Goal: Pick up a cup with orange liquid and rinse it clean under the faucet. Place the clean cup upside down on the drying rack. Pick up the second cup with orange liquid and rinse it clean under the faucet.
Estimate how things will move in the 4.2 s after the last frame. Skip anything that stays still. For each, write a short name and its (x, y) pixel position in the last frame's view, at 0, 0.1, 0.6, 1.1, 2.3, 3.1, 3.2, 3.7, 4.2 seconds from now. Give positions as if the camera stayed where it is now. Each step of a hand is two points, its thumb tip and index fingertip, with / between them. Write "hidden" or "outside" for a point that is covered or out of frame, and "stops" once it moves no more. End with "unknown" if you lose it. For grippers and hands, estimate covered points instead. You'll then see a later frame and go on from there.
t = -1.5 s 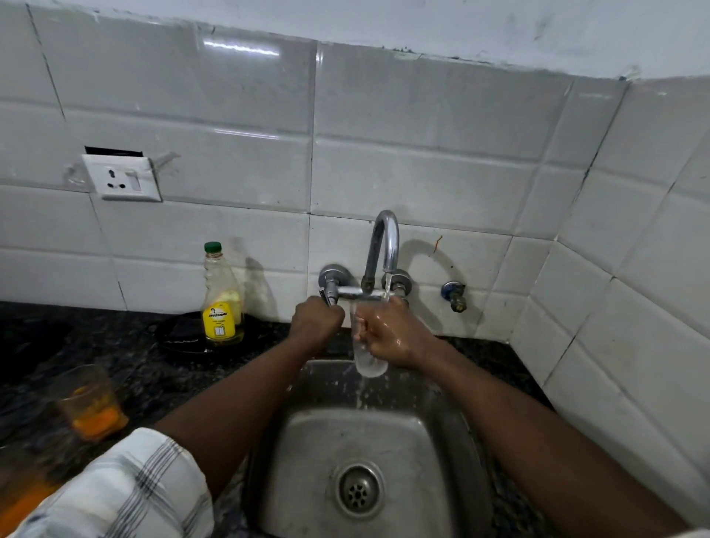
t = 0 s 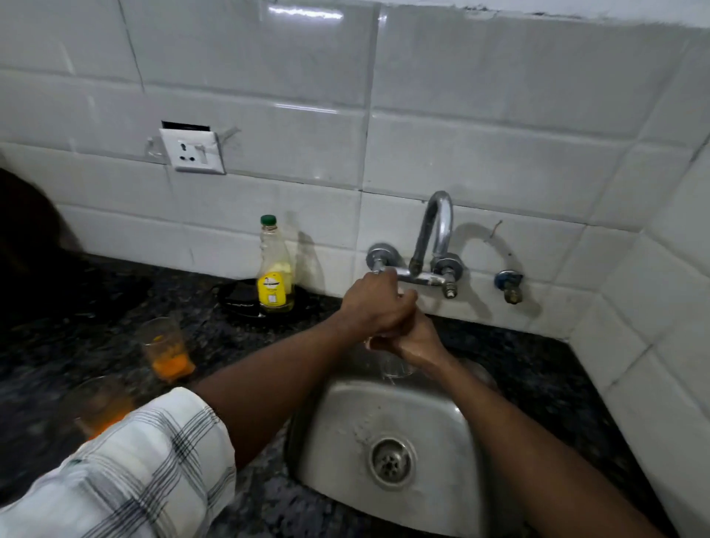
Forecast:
clear ribbed drinking glass: (393, 349) (377, 336) (249, 285) (106, 264) (53, 279) stops
clear glass with orange residue: (166, 349) (166, 349) (166, 349) (166, 349) (166, 349) (166, 349) (167, 350) (215, 329) (361, 334)
left hand: (410, 284)/(390, 285) (387, 261)/(370, 279) (177, 294)/(163, 301) (35, 325)/(19, 337) (35, 345)/(27, 329) (155, 322)/(140, 344) (155, 332)/(130, 350) (199, 305)/(193, 308) (366, 298)/(339, 318)
right hand: (367, 346)/(381, 312) (354, 332)/(365, 300) (218, 281)/(239, 257) (72, 266)/(100, 232) (18, 281)/(42, 249) (164, 277)/(168, 286) (176, 287)/(177, 296) (234, 325)/(215, 305) (342, 335)/(352, 300)

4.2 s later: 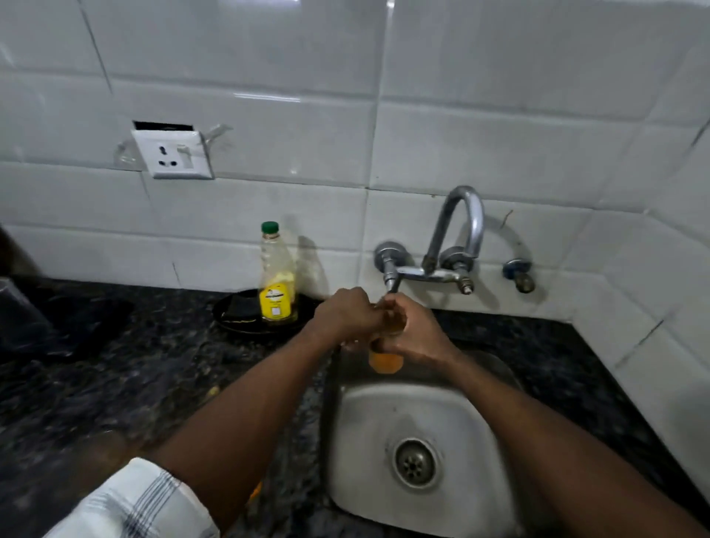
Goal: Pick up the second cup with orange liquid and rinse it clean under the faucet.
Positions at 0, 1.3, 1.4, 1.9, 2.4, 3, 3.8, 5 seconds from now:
clear glass with orange residue: (386, 342) (434, 336) (436, 337) (428, 333) (420, 337) (430, 318) (424, 315) (422, 314)
left hand: (394, 306)/(364, 329) (418, 318)/(448, 348) (422, 322)/(453, 347) (414, 311)/(424, 323) (413, 313)/(418, 326) (410, 287)/(419, 299) (411, 291)/(417, 303) (413, 283)/(418, 300)
right hand: (372, 348)/(376, 308) (423, 330)/(439, 306) (421, 327)/(437, 306) (451, 356)/(414, 338) (434, 359)/(404, 347) (448, 348)/(414, 321) (448, 334)/(412, 322) (445, 334)/(418, 329)

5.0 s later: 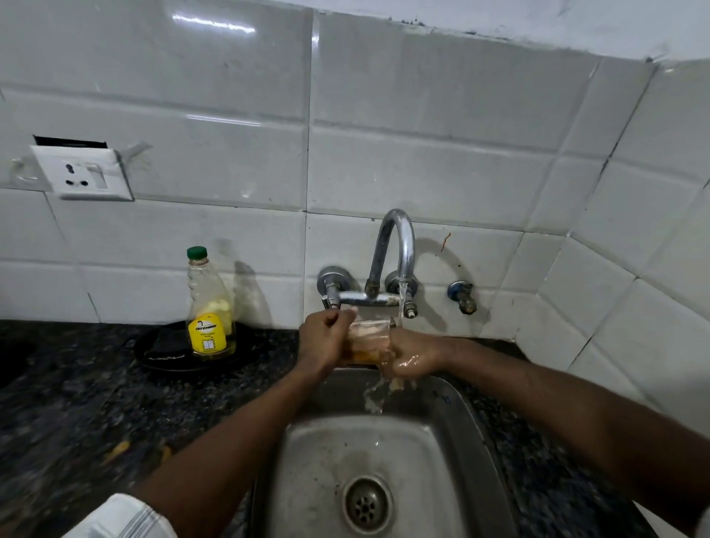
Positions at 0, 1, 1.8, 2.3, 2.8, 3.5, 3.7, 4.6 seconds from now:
clear glass with orange residue: (364, 342) (369, 338) (367, 333) (373, 328) (370, 326) (372, 330) (366, 334) (368, 324)
left hand: (351, 309)/(356, 327) (351, 306)/(357, 324) (342, 306)/(357, 328) (351, 302)/(358, 315) (338, 290)/(349, 320) (351, 300)/(357, 315) (349, 300)/(358, 323) (351, 292)/(357, 315)
right hand: (385, 362)/(357, 358) (391, 361)/(363, 351) (395, 349)/(361, 342) (388, 353)/(368, 349) (395, 353)/(370, 348) (378, 296)/(371, 321) (377, 304)/(372, 333) (375, 289)/(369, 321)

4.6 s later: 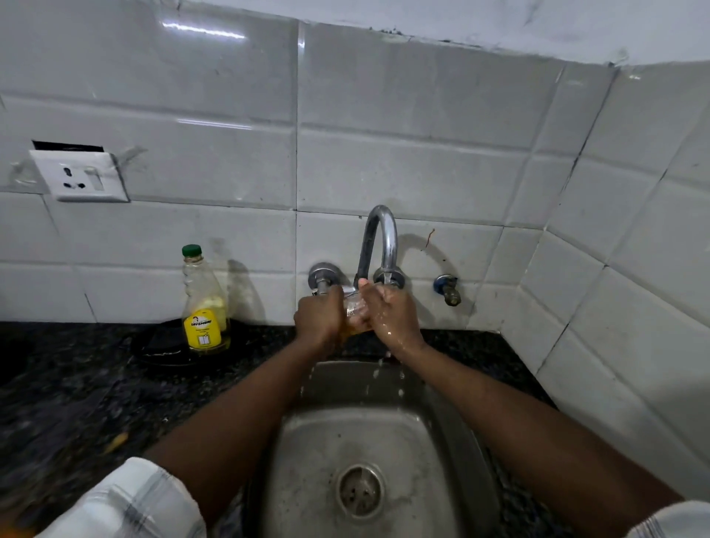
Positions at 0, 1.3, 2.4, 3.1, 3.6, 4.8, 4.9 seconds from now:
left hand: (339, 283)/(346, 306) (339, 281)/(343, 293) (342, 281)/(344, 294) (334, 281)/(340, 298) (332, 286)/(325, 304) (355, 282)/(354, 307) (362, 279)/(358, 303)
right hand: (361, 279)/(356, 310) (372, 278)/(363, 304) (368, 280)/(361, 304) (367, 282)/(359, 303) (367, 344)/(375, 277) (365, 337)/(362, 296) (363, 339)/(360, 302)

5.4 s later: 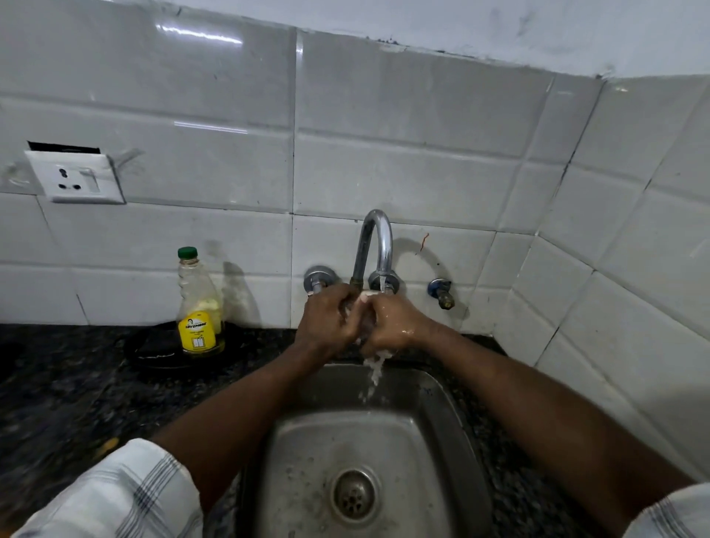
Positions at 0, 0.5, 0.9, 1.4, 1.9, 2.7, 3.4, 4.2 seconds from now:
clear glass with orange residue: (364, 316) (364, 318) (363, 319) (367, 319) (379, 323) (373, 317) (372, 317) (377, 322)
left hand: (362, 293)/(360, 299) (356, 280)/(358, 301) (355, 280)/(357, 305) (365, 289)/(364, 304) (340, 286)/(348, 316) (361, 286)/(359, 296) (370, 287)/(370, 299) (379, 293)/(369, 310)
right hand: (357, 355)/(353, 319) (357, 335)/(362, 300) (356, 334)/(360, 295) (359, 348)/(357, 313) (358, 335)/(368, 308) (369, 285)/(367, 294) (363, 347)/(369, 318) (360, 354)/(365, 321)

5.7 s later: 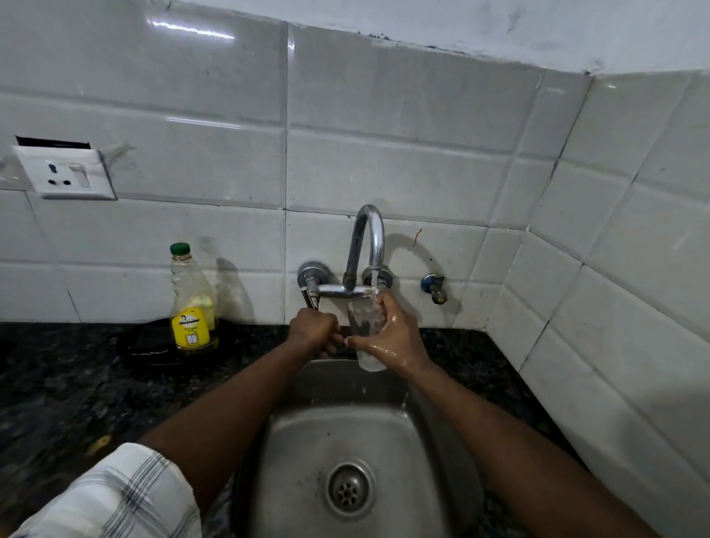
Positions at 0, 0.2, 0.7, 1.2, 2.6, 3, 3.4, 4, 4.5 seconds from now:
clear glass with orange residue: (368, 332) (367, 323) (368, 347) (352, 318) (345, 315) (351, 315) (347, 318) (343, 322) (372, 328)
left hand: (330, 323)/(336, 333) (347, 322)/(362, 348) (376, 302)/(358, 301) (353, 304)/(343, 292) (334, 284)/(339, 297) (330, 288)/(338, 300) (321, 292)/(328, 306) (333, 308)/(342, 319) (333, 319)/(344, 342)
right hand: (346, 340)/(368, 306) (346, 318)/(380, 302) (375, 329)/(365, 344) (367, 297)/(345, 308) (356, 340)/(323, 334) (361, 351)/(330, 332) (360, 344)/(329, 338) (340, 296)/(343, 319) (355, 311)/(375, 327)

